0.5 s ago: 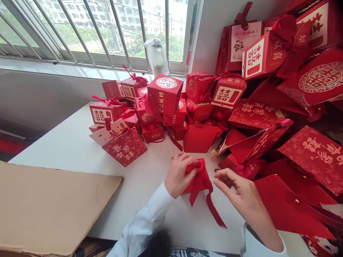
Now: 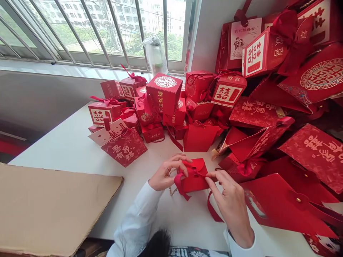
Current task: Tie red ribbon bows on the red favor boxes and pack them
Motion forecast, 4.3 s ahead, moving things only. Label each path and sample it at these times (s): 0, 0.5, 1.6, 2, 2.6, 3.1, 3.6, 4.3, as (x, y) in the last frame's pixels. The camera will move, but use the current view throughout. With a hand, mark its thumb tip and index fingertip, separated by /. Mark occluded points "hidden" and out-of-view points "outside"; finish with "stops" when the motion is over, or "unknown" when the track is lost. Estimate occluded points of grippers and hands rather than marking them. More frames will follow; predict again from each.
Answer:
small red favor box: (194, 176) (194, 176) (193, 178) (194, 192) (194, 194) (194, 195) (191, 200) (194, 203)
red satin ribbon: (198, 174) (195, 172) (193, 177) (194, 188) (194, 191) (193, 192) (192, 197) (200, 194)
left hand: (188, 177)/(185, 180) (174, 170)/(175, 178) (184, 180)/(177, 189) (184, 193)/(176, 199) (184, 197)/(180, 204) (181, 195)/(175, 203) (180, 212)/(173, 214) (204, 203)/(205, 204)
right hand: (210, 177)/(206, 179) (208, 171)/(211, 180) (206, 173)/(208, 180) (208, 178)/(208, 182) (207, 186)/(211, 197) (207, 187)/(211, 197) stops

